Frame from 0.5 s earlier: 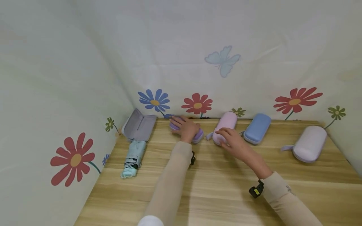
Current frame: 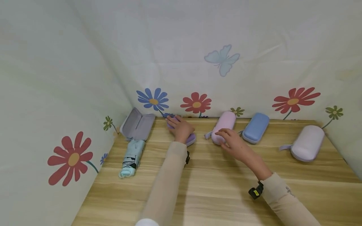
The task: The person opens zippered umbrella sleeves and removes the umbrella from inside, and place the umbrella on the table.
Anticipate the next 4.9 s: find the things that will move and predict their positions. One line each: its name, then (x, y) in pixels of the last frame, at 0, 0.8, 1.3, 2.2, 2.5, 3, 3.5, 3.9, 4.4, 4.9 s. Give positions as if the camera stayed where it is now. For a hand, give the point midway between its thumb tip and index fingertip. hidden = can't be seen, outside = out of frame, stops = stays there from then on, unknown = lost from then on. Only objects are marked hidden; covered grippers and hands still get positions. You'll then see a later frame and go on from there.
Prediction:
purple zippered umbrella case: (181, 130) (176, 132) (180, 138) (187, 149) stops
left hand: (182, 121) (179, 127) (182, 137) (190, 150) (184, 146) stops
right hand: (214, 138) (212, 140) (212, 141) (205, 157) (203, 158) (200, 162) (200, 161) (200, 159) (200, 155) (202, 154)

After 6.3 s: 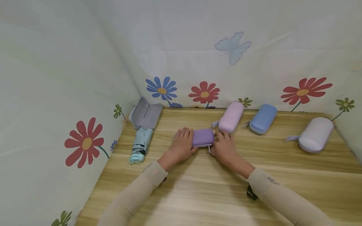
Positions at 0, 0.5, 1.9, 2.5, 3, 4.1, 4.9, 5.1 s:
purple zippered umbrella case: (195, 138) (198, 144) (197, 144) (194, 146) (196, 145) (201, 145) stops

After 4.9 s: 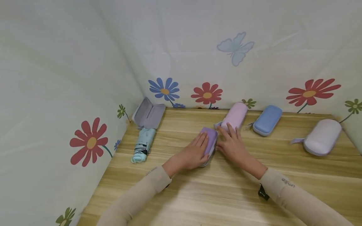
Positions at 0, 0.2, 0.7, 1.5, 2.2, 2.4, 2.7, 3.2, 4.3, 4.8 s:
left hand: (204, 145) (204, 146) (204, 149) (215, 144) (214, 149) (214, 152) (211, 145) (211, 146) unknown
right hand: (213, 145) (214, 144) (223, 142) (224, 144) (225, 145) (223, 145) (223, 146) (222, 148) (202, 139) (205, 137)

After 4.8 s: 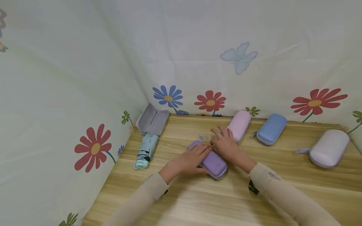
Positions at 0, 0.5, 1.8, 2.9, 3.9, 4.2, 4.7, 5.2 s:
purple zippered umbrella case: (208, 159) (197, 146) (204, 149) (200, 152) (197, 153) (197, 153) (196, 152) (195, 150)
blue folded umbrella: hidden hidden hidden (207, 154) (207, 154) (208, 153) (213, 152) (218, 156)
left hand: (206, 158) (192, 145) (204, 152) (188, 152) (194, 159) (194, 159) unknown
right hand: (207, 144) (223, 133) (210, 143) (203, 145) (200, 145) (204, 141) (207, 140) (208, 145)

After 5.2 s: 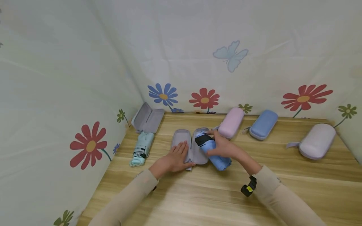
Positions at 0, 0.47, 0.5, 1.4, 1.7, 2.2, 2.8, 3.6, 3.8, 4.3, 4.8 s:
purple zippered umbrella case: (191, 147) (187, 139) (187, 139) (187, 138) (186, 136) (184, 132) (190, 130) (184, 122) (183, 119) stops
blue folded umbrella: (213, 151) (208, 163) (207, 166) (202, 165) (200, 165) (198, 166) (190, 166) (183, 155) (180, 150) (176, 148) (171, 147)
left hand: (188, 152) (184, 145) (184, 145) (185, 143) (184, 141) (183, 138) (188, 140) (185, 138) (182, 134) (178, 138) (175, 139)
right hand: (203, 141) (201, 161) (201, 163) (211, 154) (204, 152) (196, 154) (187, 154) (206, 144) stops

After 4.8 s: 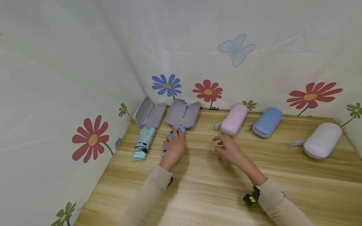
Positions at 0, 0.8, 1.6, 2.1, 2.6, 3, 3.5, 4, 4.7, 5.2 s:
pink zippered umbrella case: (234, 120) (234, 120) (233, 121) (226, 126) (225, 127) (224, 128) (225, 127) (225, 129) (225, 131) (222, 134)
left hand: (177, 135) (208, 130) (229, 127) (222, 132) (223, 135) (224, 134) (221, 133) (225, 126) (235, 124) (231, 132)
right hand: (210, 142) (226, 136) (244, 135) (241, 138) (239, 138) (240, 140) (240, 140) (240, 139) (244, 140) (244, 140)

